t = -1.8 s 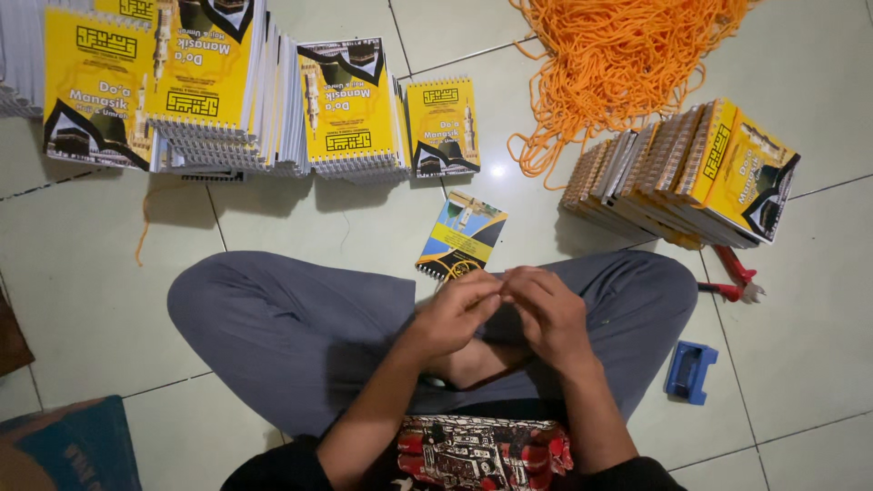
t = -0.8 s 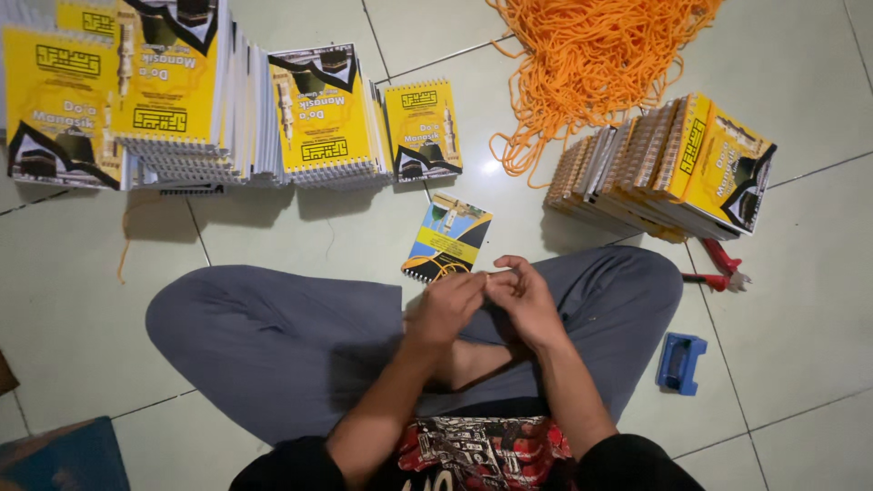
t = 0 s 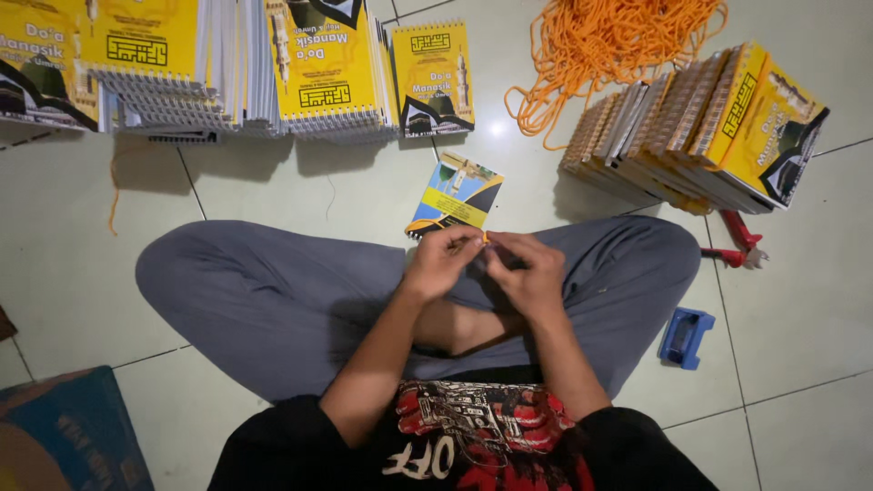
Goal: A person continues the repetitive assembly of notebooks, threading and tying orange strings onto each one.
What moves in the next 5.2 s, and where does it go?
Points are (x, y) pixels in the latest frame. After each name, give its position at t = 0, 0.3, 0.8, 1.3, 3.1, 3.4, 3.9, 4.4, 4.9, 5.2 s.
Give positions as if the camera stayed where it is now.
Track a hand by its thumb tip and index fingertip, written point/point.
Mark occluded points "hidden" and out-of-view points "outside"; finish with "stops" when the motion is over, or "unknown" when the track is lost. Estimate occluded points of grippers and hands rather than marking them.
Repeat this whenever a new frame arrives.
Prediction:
yellow and blue spiral notebook: (456, 198) (456, 198) (456, 198) (456, 198) (505, 236) (441, 235) (315, 125) (498, 326) (399, 195) (563, 316)
orange string: (484, 239) (487, 236) (486, 245) (496, 243) hidden (671, 229) (660, 226) (641, 219) (513, 265) (563, 276)
left hand: (481, 247)/(487, 243) (483, 247)/(490, 241) (485, 256)/(492, 249) (481, 258)/(495, 247) (486, 252)/(493, 230) (403, 225)/(405, 213) (268, 88)/(242, 135) (490, 337)/(465, 324) (359, 167)/(361, 159) (556, 298)/(547, 291)
right hand: (488, 259)/(488, 247) (495, 247)/(494, 245) (504, 250)/(501, 248) (513, 247)/(516, 243) unknown

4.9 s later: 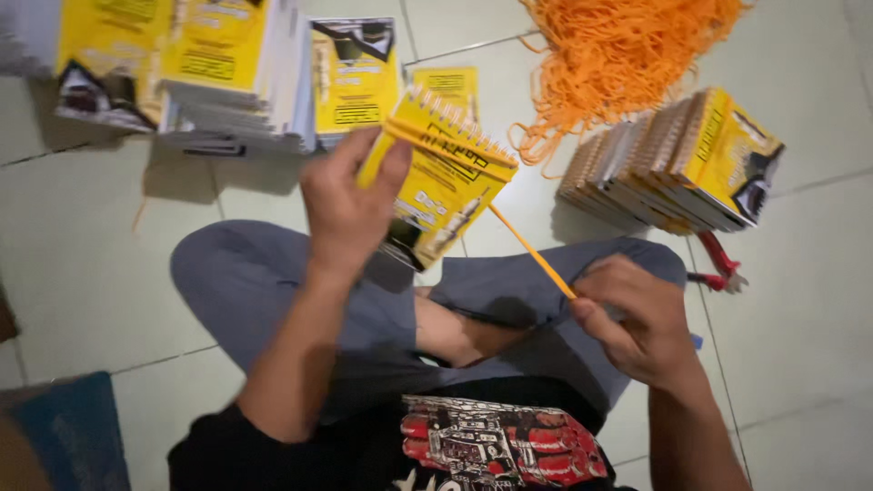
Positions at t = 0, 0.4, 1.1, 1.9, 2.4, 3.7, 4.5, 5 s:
yellow and blue spiral notebook: (434, 184) (571, 306) (544, 327) (547, 324) (546, 321) (611, 259) (846, 204) (749, 162)
orange string: (529, 251) (571, 270) (566, 273) (562, 289) (561, 272) (603, 221) outside (790, 178)
left hand: (409, 152)/(408, 149) (563, 294)/(554, 290) (548, 287)/(554, 286) (541, 286)/(551, 284) (548, 278)/(549, 283) (573, 290)/(561, 240) (559, 187)/(542, 161) (545, 179)/(536, 164)
right hand: (576, 306)/(573, 311) (588, 279)/(589, 281) (559, 289)/(563, 285) (553, 312)/(557, 301) (563, 284)/(570, 282) (642, 314)/(647, 290) outside (779, 201)/(764, 219)

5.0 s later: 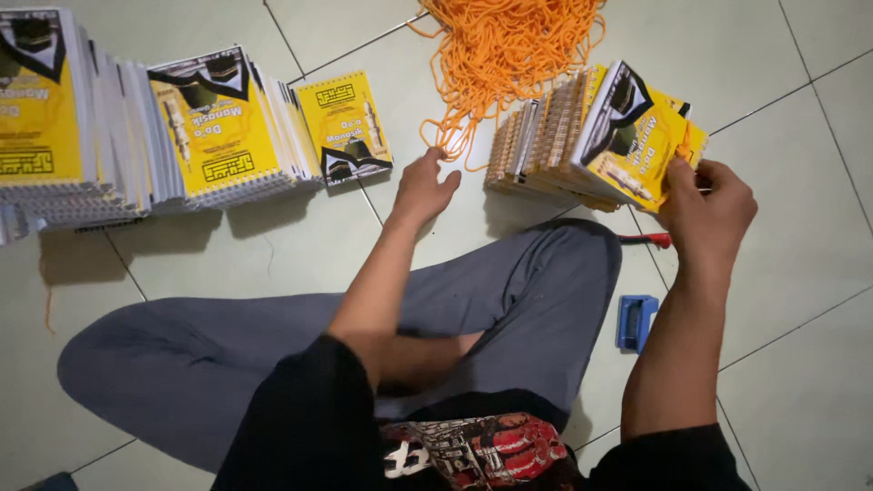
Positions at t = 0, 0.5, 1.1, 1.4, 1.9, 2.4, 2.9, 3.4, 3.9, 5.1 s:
yellow and blue spiral notebook: (344, 127) (344, 127) (344, 127) (344, 127) (344, 127) (344, 127) (344, 127) (341, 124) (435, 246) (377, 357)
orange string: hidden (443, 140) (417, 247) (377, 320) (502, 339) (587, 352) (465, 303) (487, 317) (481, 334) (355, 340)
left hand: (459, 179)/(449, 164) (437, 180)/(446, 181) (397, 301)/(402, 298) (447, 367)/(443, 365) (319, 341)/(309, 356) (427, 347)/(428, 345) (399, 272)/(402, 271) (368, 188)/(373, 151) (353, 296)/(345, 261) (350, 336)/(366, 295)
right hand: (683, 169)/(674, 190) (713, 160)/(683, 164) (758, 214)/(784, 198) (466, 366)/(477, 357) (728, 367)/(722, 383) (451, 346)/(443, 302) (478, 313)/(476, 304) (529, 289)/(525, 274) (479, 230)/(471, 239) (402, 364)/(394, 361)

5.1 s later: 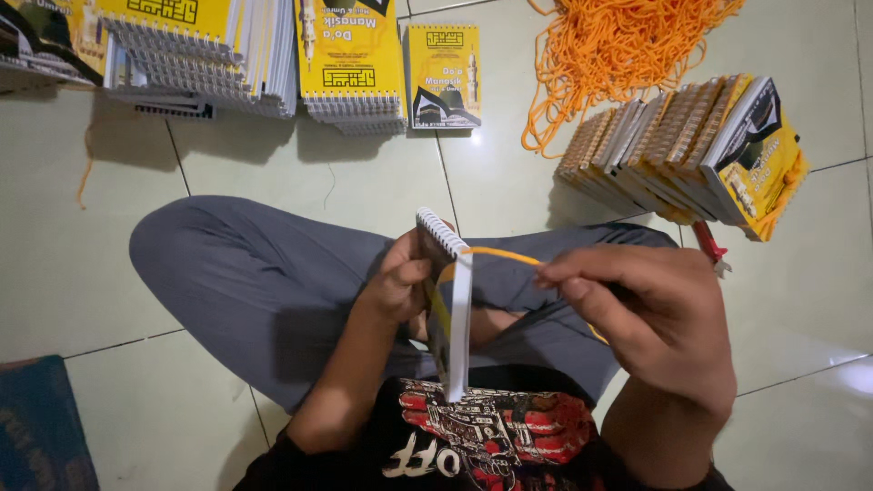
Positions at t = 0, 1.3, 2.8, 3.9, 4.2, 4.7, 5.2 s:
yellow and blue spiral notebook: (447, 303) (457, 297) (472, 282) (491, 273) stops
orange string: (516, 258) (513, 286) (508, 251) (561, 265) (559, 265) (557, 271) (564, 266)
left hand: (431, 274)/(449, 240) (443, 274)/(458, 251) (468, 275)/(470, 247) (482, 282)/(474, 264) stops
right hand: (568, 288)/(553, 286) (531, 300)/(535, 296) (502, 297)/(526, 236) (561, 283)/(555, 258) (560, 272)/(564, 254) (572, 270)/(561, 258) (551, 291)/(561, 241)

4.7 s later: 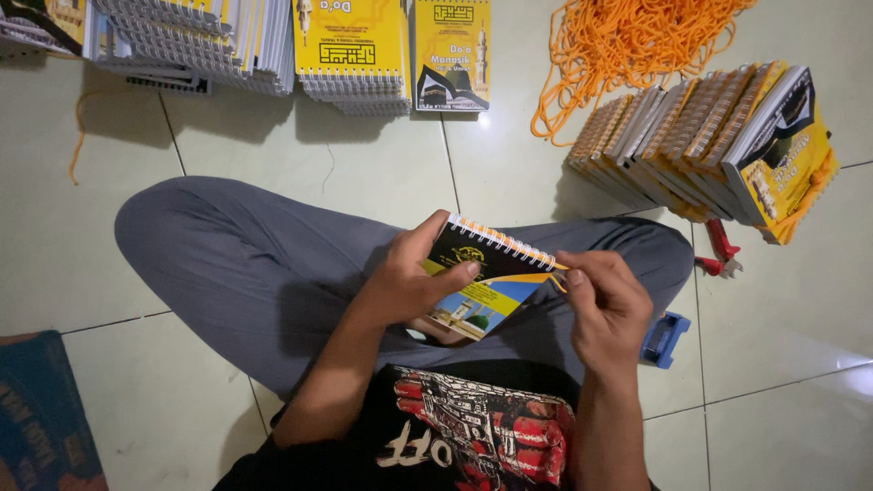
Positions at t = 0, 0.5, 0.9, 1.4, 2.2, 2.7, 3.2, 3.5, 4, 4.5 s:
yellow and blue spiral notebook: (484, 281) (485, 278) (520, 251) (544, 169) (502, 181) stops
orange string: (559, 271) (567, 268) (552, 270) (452, 236) (551, 304) (635, 320) (575, 252) (517, 221) (515, 237) (511, 237)
left hand: (475, 282)/(471, 265) (473, 280)/(469, 260) (493, 227)/(513, 209) (232, 345)/(276, 359) (543, 313)/(536, 320) (454, 221)/(464, 221) (519, 249)/(537, 241) (543, 251)/(534, 252) (520, 235)/(514, 252) (513, 232)/(517, 236)
right hand: (576, 272)/(565, 259) (552, 294)/(565, 241) (527, 266)/(536, 247) (581, 220)/(573, 210) (590, 342)/(603, 359) (835, 435)/(789, 421) (598, 253)/(611, 234) (535, 253)/(539, 245) (528, 270)/(523, 262) (526, 276)/(520, 267)

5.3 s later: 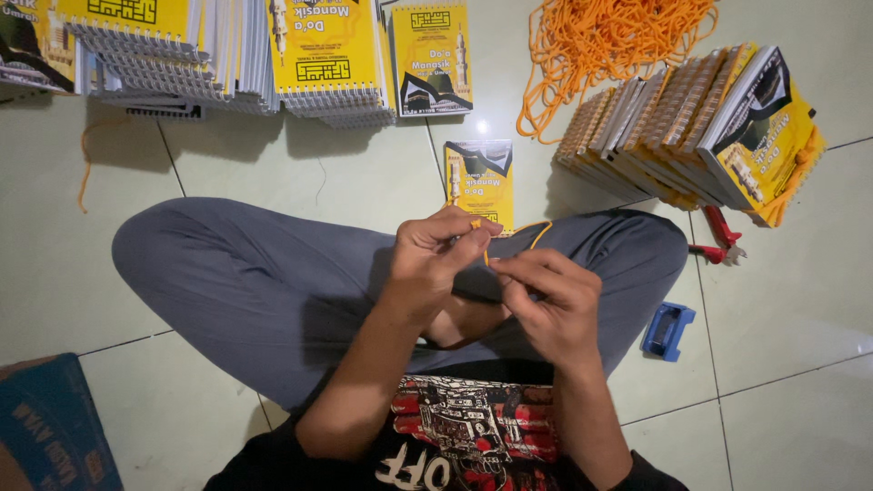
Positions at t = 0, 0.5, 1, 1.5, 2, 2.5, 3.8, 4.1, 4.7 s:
orange string: (487, 243) (493, 247) (483, 241) (516, 239) (501, 255) (511, 252) (523, 242) (523, 239) (523, 226)
left hand: (492, 243)/(498, 236) (507, 292)/(515, 292) (502, 304)/(509, 304) (514, 258)/(526, 241) (521, 274)/(525, 266) (514, 262)/(522, 258) (520, 246)/(528, 246) (521, 238)/(523, 247) (519, 234)/(527, 233)
right hand: (503, 277)/(495, 272) (523, 294)/(513, 275) (509, 305)/(506, 294) (523, 261)/(523, 257) (524, 265)/(522, 252) (523, 259)/(522, 257) (522, 262)/(537, 235) (530, 250)/(537, 251) (526, 239)/(528, 228)

